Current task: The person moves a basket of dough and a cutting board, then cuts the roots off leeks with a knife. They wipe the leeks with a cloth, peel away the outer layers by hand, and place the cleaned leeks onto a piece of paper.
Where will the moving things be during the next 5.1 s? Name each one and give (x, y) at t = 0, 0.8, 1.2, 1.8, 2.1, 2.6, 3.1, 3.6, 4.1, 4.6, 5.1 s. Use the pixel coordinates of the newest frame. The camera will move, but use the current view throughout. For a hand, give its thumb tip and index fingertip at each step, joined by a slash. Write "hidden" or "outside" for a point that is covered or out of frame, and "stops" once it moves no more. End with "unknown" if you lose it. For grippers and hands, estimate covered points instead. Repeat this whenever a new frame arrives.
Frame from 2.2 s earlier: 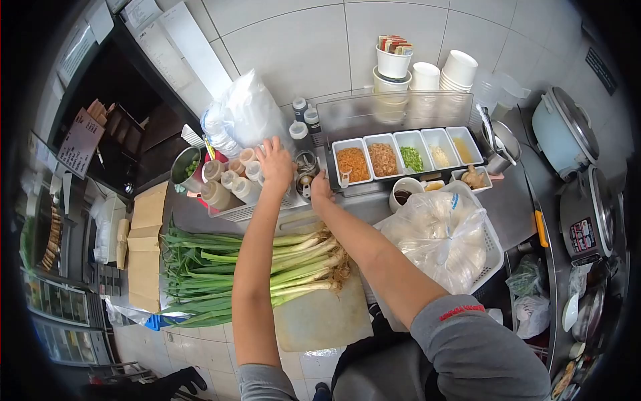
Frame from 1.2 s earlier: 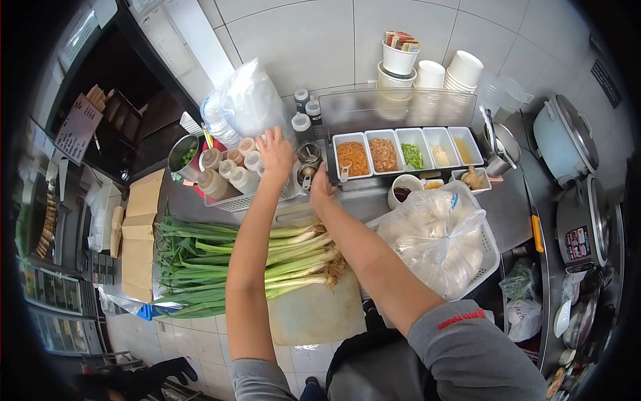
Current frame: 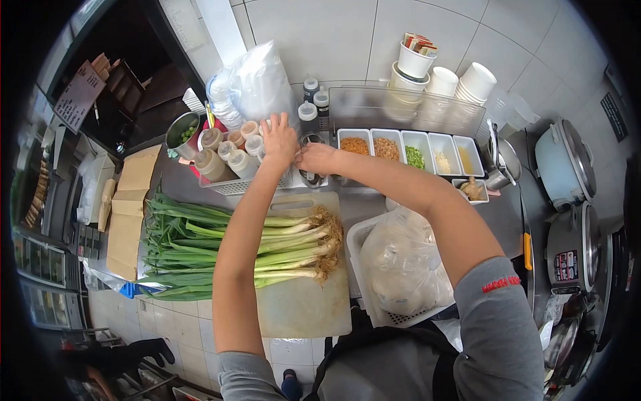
left hand: (292, 147)/(286, 138) (298, 145)/(292, 139) (302, 144)/(299, 141) (302, 152)/(296, 144) (302, 150)/(295, 142) (304, 133)/(301, 126) (304, 283)/(292, 272) (173, 394)/(174, 397) (129, 377)/(125, 377) (96, 363)/(93, 363) (89, 359)/(87, 360)
right hand: (320, 172)/(306, 167) (317, 168)/(310, 166) (308, 125)/(306, 103) (314, 124)/(300, 112) (318, 122)/(301, 113) (322, 121)/(299, 105) (312, 109)/(308, 91) (128, 117)/(121, 114) (72, 297)/(67, 296) (68, 241)/(67, 243) (84, 198)/(77, 201)

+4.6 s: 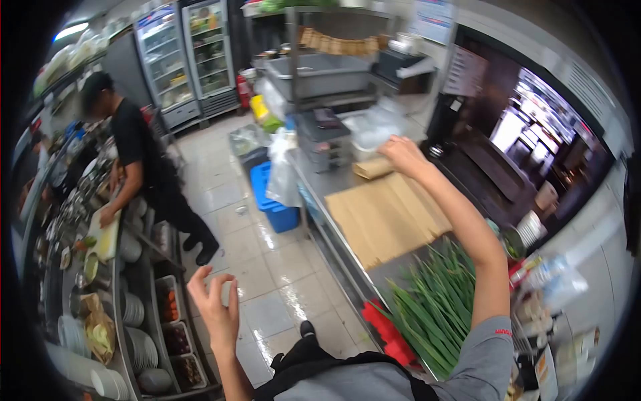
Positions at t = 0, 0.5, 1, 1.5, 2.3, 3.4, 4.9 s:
white order slip: hidden hidden hidden (149, 154) (59, 130) (54, 91) hidden
left hand: (234, 282)/(230, 278) (194, 222)/(187, 217) (198, 174)/(194, 170) (147, 158)/(148, 152) (59, 139)/(60, 127) (52, 97)/(51, 91) (143, 132)/(147, 129)
right hand: (391, 156)/(382, 152) (375, 126)/(362, 113) (374, 122)/(373, 115) (160, 154)/(160, 143) (193, 192)/(193, 191) (202, 216)/(203, 216) (223, 246)/(224, 247)

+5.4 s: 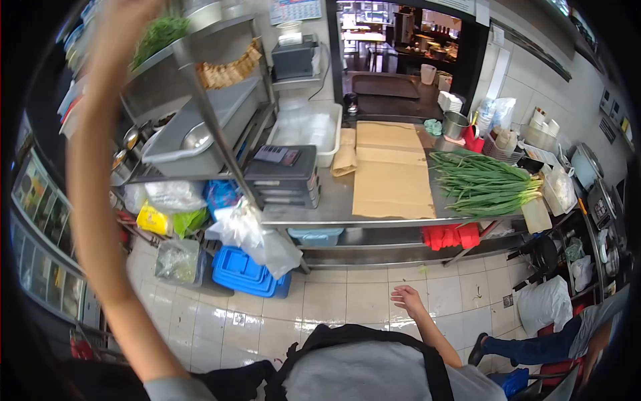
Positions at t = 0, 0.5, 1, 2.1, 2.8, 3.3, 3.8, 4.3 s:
white order slip: hidden hidden (264, 35) (515, 75) (504, 38) hidden hidden hidden
left hand: outside (286, 40)/(263, 40) (269, 32)/(260, 28) (486, 162)/(482, 138) (504, 163)/(502, 145) (515, 178)/(516, 176) (543, 212)/(546, 211) (558, 220)/(559, 219)
right hand: (399, 289)/(396, 289) (435, 240)/(430, 240) (473, 203)/(467, 201) (522, 90)/(518, 80) (506, 42)/(508, 36) (546, 154)/(538, 145) (561, 234)/(559, 230) (572, 212)/(571, 213)

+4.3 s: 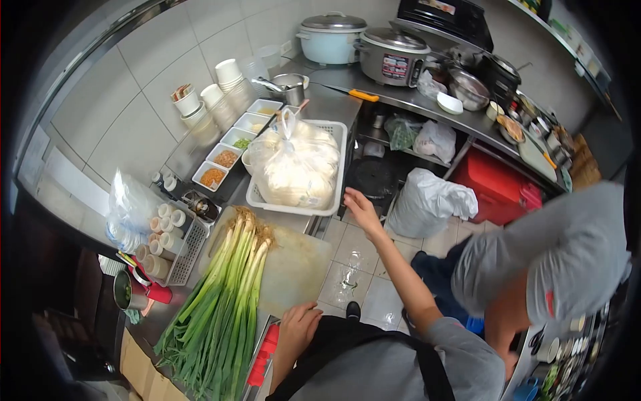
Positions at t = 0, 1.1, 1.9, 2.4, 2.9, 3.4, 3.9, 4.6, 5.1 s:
white basket with bag of dough: (297, 166) (323, 138) (316, 132) stops
plastic cutting board: (275, 263) (275, 263) (275, 263) (275, 263) (275, 263) (267, 265) (274, 252) (279, 240) (284, 237)
knife with orange handle: (348, 91) (348, 91) (349, 92) (359, 67) (298, 147) (282, 189) (281, 179) (280, 181) (328, 197)
left hand: (319, 318)/(319, 313) (321, 170)/(307, 172) (322, 199)/(310, 193) (253, 287)/(244, 280) (254, 319)/(244, 313) (279, 312)/(274, 312) (286, 296)/(280, 297) (290, 282)/(288, 293) (267, 252)/(259, 242)
right hand: (346, 200)/(347, 192) (355, 157)/(361, 139) (366, 101)/(359, 93) (368, 74)/(364, 78) (310, 161)/(305, 161) (298, 202)/(300, 199) (296, 191)/(296, 189) (293, 189)/(295, 190) (349, 199)/(332, 185)

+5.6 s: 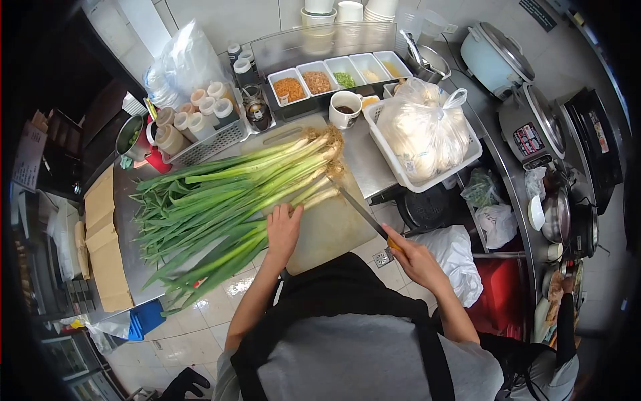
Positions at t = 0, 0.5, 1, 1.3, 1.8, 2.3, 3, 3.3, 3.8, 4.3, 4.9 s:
knife with orange handle: (377, 227) (373, 228) (370, 224) (374, 219) (367, 221) (394, 206) (363, 161) (355, 156) stops
single leek: (268, 226) (275, 239) (273, 240) (271, 237) (269, 234) (265, 228) (265, 225) (265, 224) (270, 228) stops
left hand: (295, 218)/(299, 210) (303, 227)/(306, 216) (300, 231)/(298, 211) (300, 231)/(299, 212) (287, 231)/(295, 213) (280, 228)/(286, 208) (279, 232)/(287, 216) (283, 231)/(289, 214) (285, 227)/(281, 223) (307, 181)/(306, 161) (434, 75)/(433, 77)
right hand: (393, 251)/(388, 223) (393, 258)/(386, 233) (389, 252)/(378, 226) (394, 246)/(378, 218) (389, 244)/(371, 223) (401, 226)/(401, 204) (367, 180)/(371, 163) (360, 173)/(361, 156) (371, 183)/(371, 170) (448, 150)/(444, 137) (461, 93)/(458, 91)

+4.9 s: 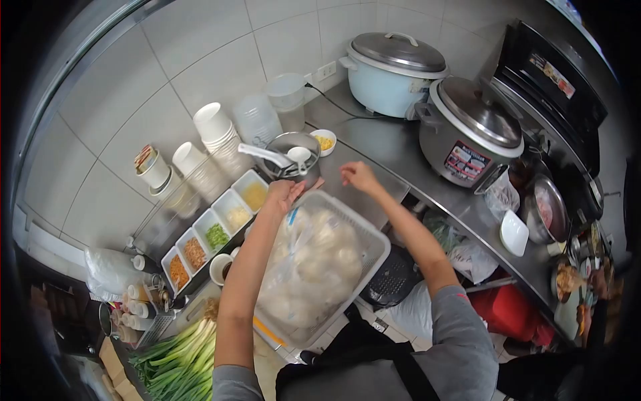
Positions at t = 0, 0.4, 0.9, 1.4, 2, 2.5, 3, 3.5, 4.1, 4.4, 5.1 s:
thin pink cloth: (316, 184) (313, 185) (364, 174) (339, 306) outside outside outside outside outside stops
single leek: (216, 388) (216, 388) (216, 388) (216, 388) (216, 388) (216, 388) (216, 388) (210, 393) (212, 398) outside outside
left hand: (293, 179)/(297, 180) (292, 168)/(297, 167) (293, 165)/(292, 166) (376, 306)/(370, 264) outside/(237, 400) (230, 400)/(226, 394) outside/(197, 399) (216, 398)/(207, 392) (218, 400)/(209, 393) outside/(212, 400) outside
right hand: (343, 172)/(341, 170) (318, 183)/(320, 181) (396, 155)/(391, 152) (453, 216)/(430, 192) (245, 392)/(247, 392) (259, 390)/(252, 373) (273, 388)/(263, 394) outside outside outside/(214, 399) (240, 357)/(241, 356)

